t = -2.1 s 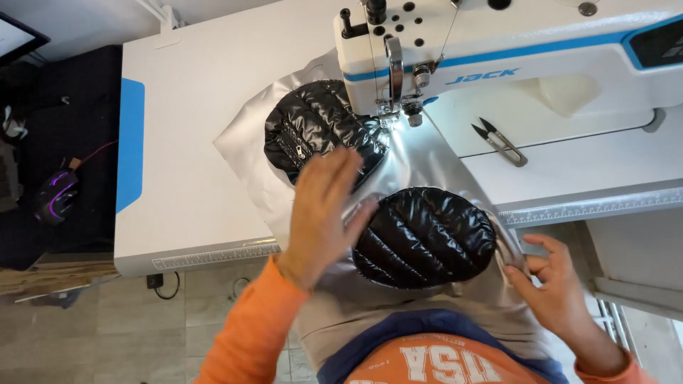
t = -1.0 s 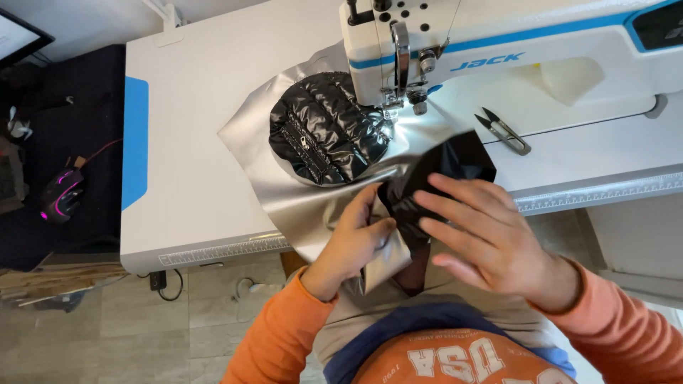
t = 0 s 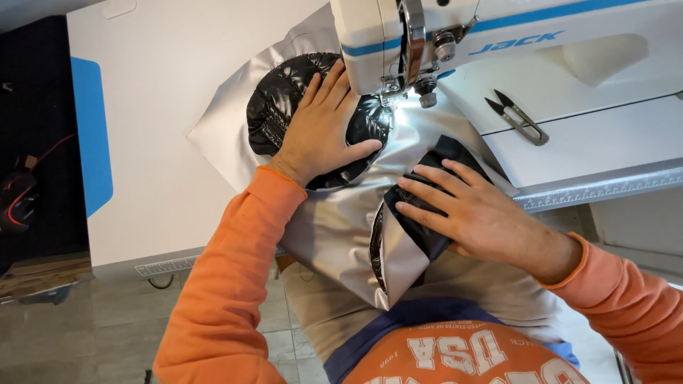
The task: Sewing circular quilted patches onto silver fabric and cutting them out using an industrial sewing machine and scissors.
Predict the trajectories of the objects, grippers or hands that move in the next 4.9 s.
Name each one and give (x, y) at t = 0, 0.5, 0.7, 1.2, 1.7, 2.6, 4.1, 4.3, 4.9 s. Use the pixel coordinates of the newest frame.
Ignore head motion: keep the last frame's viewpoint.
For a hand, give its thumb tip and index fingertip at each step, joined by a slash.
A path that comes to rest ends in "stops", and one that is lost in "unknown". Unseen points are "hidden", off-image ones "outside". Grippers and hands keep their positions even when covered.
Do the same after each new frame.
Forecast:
silver fabric with two black quilted patches: (365, 181) (366, 183) (369, 181) (374, 175) (381, 165) (393, 150) (415, 126) (419, 123) (416, 114)
left hand: (381, 143)/(366, 73) (381, 138)/(362, 69) (382, 136)/(359, 66) (384, 127)/(354, 61) (385, 115)/(347, 56) (388, 136)/(362, 66) (390, 162)/(359, 83) (388, 158)/(357, 79) (386, 144)/(354, 66)
right hand: (452, 250)/(399, 204) (446, 276)/(405, 201) (446, 267)/(411, 190) (447, 226)/(419, 171) (449, 182)/(437, 158) (449, 199)/(442, 165) (404, 181)/(393, 150) (402, 177)/(394, 145) (399, 172)/(390, 135)

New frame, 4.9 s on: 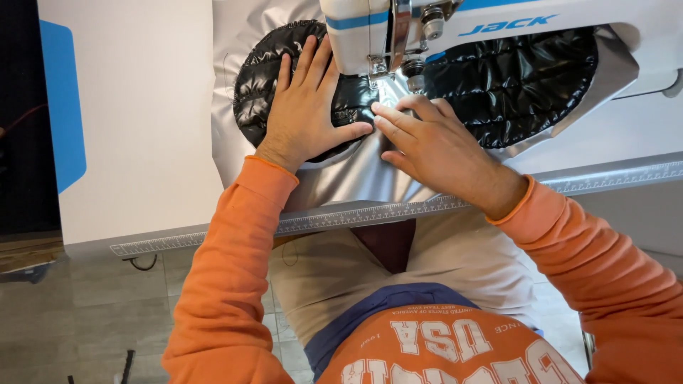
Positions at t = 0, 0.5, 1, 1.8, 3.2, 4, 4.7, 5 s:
silver fabric with two black quilted patches: (403, 98) (403, 95) (398, 93) (402, 92) (398, 95) (387, 91) (373, 91) (359, 89)
left hand: (372, 127)/(342, 44) (372, 128)/(346, 46) (373, 117)/(338, 38) (374, 115)/(337, 38) (358, 92)/(333, 40) (361, 100)/(342, 37) (371, 136)/(351, 52) (373, 127)/(344, 47)
right hand: (383, 157)/(376, 119) (381, 160)/(373, 118) (389, 161)/(381, 118) (556, 110)/(531, 86) (378, 158)/(371, 123) (385, 147)/(379, 113) (381, 151)/(374, 115) (383, 143)/(375, 109)

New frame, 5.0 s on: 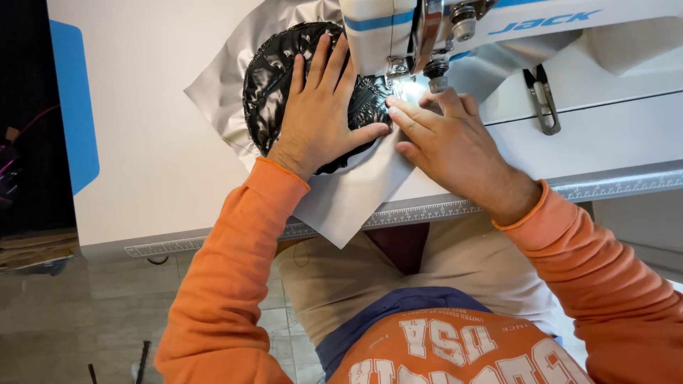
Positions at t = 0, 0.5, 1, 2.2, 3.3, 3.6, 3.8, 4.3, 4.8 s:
silver fabric with two black quilted patches: (374, 87) (360, 90) (349, 79) (331, 56) (312, 47) (309, 38) (308, 37) (301, 40) (290, 39)
left hand: (388, 127)/(358, 44) (390, 117)/(354, 38) (380, 134)/(363, 50) (376, 136)/(369, 58) (383, 120)/(354, 46) (384, 112)/(347, 36) (375, 125)/(371, 58) (380, 132)/(363, 50) (385, 121)/(359, 46)
right hand: (398, 144)/(391, 108) (397, 147)/(389, 112) (391, 161)/(384, 121) (392, 162)/(386, 122) (393, 156)/(388, 113) (395, 155)/(390, 107) (393, 157)/(389, 116) stops

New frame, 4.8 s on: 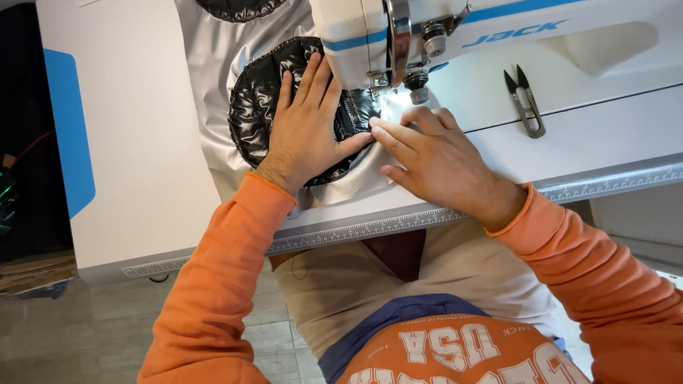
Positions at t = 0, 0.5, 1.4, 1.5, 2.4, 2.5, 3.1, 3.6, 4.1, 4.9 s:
silver fabric with two black quilted patches: (275, 59) (265, 59) (247, 68) (246, 69) (239, 71) (237, 75) (225, 96) (224, 109) (221, 112) (224, 127)
left hand: (373, 132)/(344, 62) (373, 125)/(340, 50) (378, 133)/(347, 60) (375, 130)/(345, 60) (366, 139)/(355, 69) (369, 141)/(353, 70) (371, 131)/(343, 51) (373, 139)/(350, 61) (370, 131)/(346, 55) (378, 128)/(326, 46)
right hand: (382, 170)/(373, 125) (380, 170)/(374, 120) (380, 165)/(375, 118) (380, 170)/(372, 126) (378, 168)/(372, 131) (379, 165)/(374, 130) (380, 163)/(377, 126) (381, 157)/(378, 122) (380, 167)/(379, 129) (403, 140)/(410, 109)

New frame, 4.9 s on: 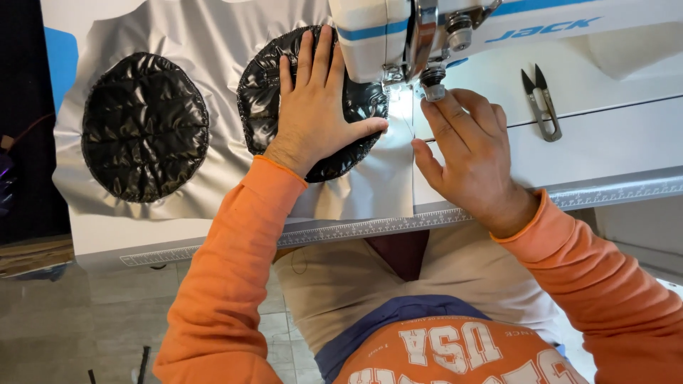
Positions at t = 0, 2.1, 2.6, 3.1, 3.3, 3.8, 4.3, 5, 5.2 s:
silver fabric with two black quilted patches: (229, 115) (225, 145) (192, 206) (167, 251) (197, 253) (263, 251) (272, 252) (279, 245) (279, 245)
metal thread snips with black blades: (541, 103) (541, 103) (541, 103) (541, 103) (536, 99) (403, 173) (360, 182) (421, 184) (419, 187)
left hand: (387, 122)/(337, 34) (372, 136)/(309, 65) (341, 177)/(268, 111) (311, 173)/(298, 168) (310, 151)/(303, 152) (332, 165)/(330, 169) (337, 172)/(338, 178) (352, 208)/(353, 201) (359, 194)/(353, 190)

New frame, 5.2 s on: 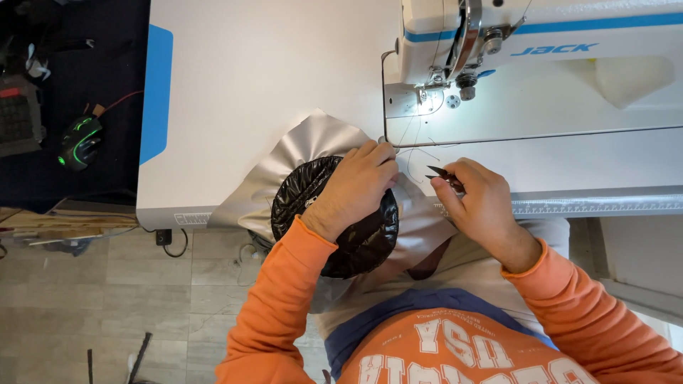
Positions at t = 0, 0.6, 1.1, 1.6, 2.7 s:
silver fabric with two black quilted patches: (320, 219) (322, 216) (318, 218) (308, 221) (333, 152)
metal thread snips with black blades: (448, 179) (397, 177) (424, 197) (420, 197) (499, 126)
left hand: (394, 184)/(390, 179) (387, 160)/(382, 165) (384, 168)/(399, 160) (378, 200)/(379, 207) (248, 18)/outside
right hand: (433, 178)/(444, 177) (386, 182)/(404, 178) (412, 198)/(423, 195) (410, 194)/(410, 210) (486, 128)/(500, 119)

